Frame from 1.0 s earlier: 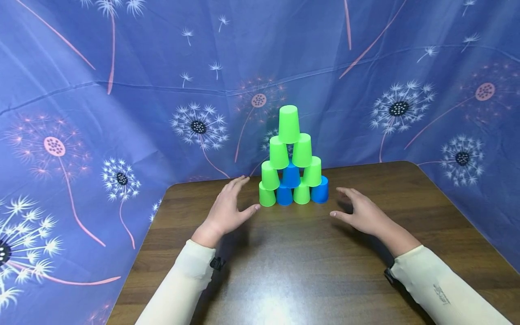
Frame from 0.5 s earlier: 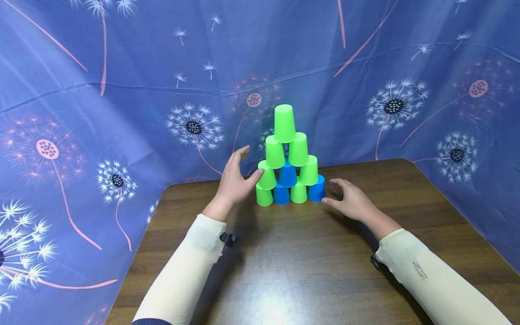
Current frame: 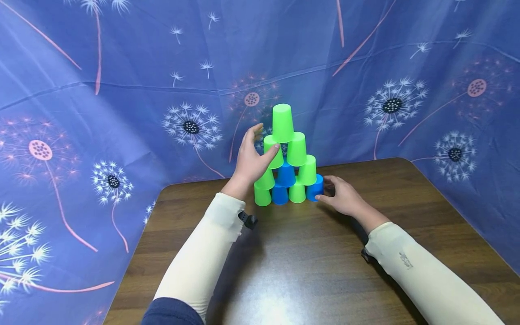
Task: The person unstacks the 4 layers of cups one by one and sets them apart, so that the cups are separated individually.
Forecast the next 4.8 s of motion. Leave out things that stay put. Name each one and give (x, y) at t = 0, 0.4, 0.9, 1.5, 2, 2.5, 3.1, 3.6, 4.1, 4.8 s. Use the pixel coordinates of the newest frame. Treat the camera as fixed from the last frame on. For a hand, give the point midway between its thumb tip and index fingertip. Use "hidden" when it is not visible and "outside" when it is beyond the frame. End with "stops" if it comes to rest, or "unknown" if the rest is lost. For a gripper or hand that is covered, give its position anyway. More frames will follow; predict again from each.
green plastic cup: (283, 123) (282, 122) (283, 121) (281, 120) (249, 121) (210, 149) (194, 175) (187, 185) (185, 189) (180, 193)
left hand: (274, 132) (283, 122) (286, 121) (285, 120) (255, 122) (215, 150) (197, 176) (190, 188) (187, 191) (183, 195)

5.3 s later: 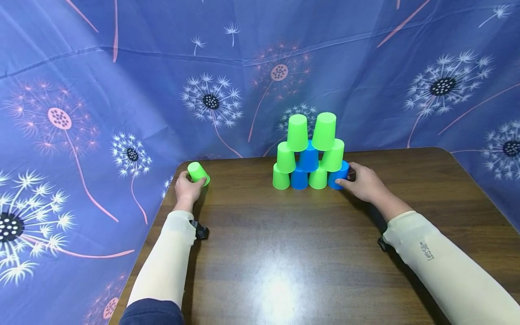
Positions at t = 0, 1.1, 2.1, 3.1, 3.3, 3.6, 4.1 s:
green plastic cup: (297, 133) (297, 133) (297, 133) (298, 131) (294, 129) (281, 128) (247, 138)
left hand: (200, 175) (233, 141) (295, 131) (300, 131) (296, 129) (283, 129) (251, 139)

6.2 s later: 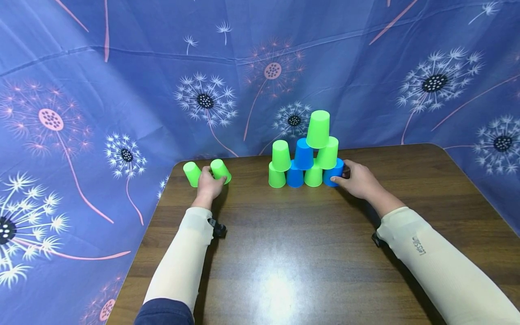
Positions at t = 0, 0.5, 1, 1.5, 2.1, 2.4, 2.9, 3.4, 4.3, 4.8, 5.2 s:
green plastic cup: (318, 129) (318, 129) (318, 129) (318, 129) (318, 129) (318, 129) (319, 129) (319, 128) (273, 129) (239, 146) (218, 162)
left hand: (222, 173) (222, 156) (254, 135) (292, 130) (315, 129) (319, 128) (322, 128) (321, 126) (275, 129) (241, 146) (218, 163)

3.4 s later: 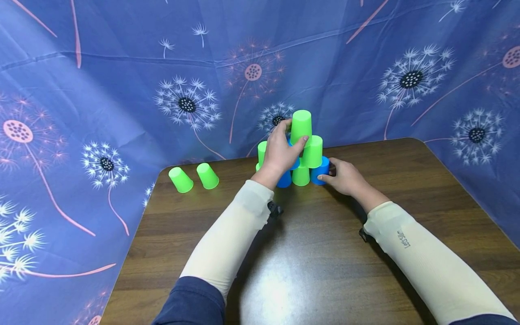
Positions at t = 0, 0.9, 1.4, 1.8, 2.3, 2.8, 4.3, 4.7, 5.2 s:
green plastic cup: (301, 128) (255, 131) (222, 149) (200, 166) (180, 184) (171, 196) (167, 198) stops
left hand: (304, 126) (258, 131) (225, 149) (203, 167) (183, 186) (171, 196) (167, 192) (180, 174) (219, 162)

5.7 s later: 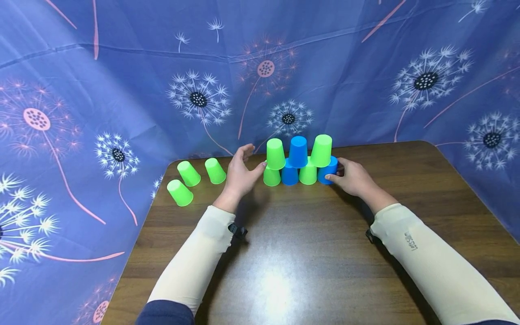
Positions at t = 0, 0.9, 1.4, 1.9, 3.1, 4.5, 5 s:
green plastic cup: (275, 153) (275, 153) (270, 152) (238, 160) (206, 186) stops
left hand: (262, 153) (277, 150) (271, 150) (239, 158) (205, 185) (245, 149) (280, 146)

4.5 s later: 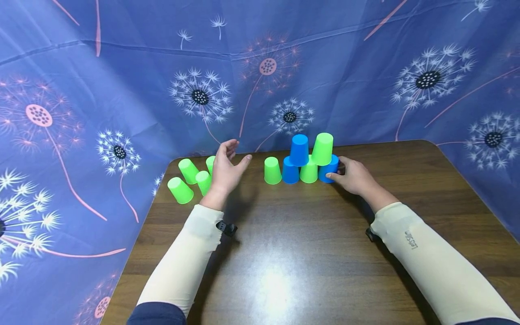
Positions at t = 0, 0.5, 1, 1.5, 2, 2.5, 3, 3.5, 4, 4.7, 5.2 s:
blue plastic cup: (299, 150) (299, 150) (299, 150) (301, 149) (300, 149) (275, 150) (235, 165) (208, 185) (182, 203) (174, 206) (173, 206)
left hand: (247, 147) (282, 145) (300, 145) (304, 144) (302, 144) (276, 146) (235, 161) (205, 183) (178, 200) (169, 205) (166, 190)

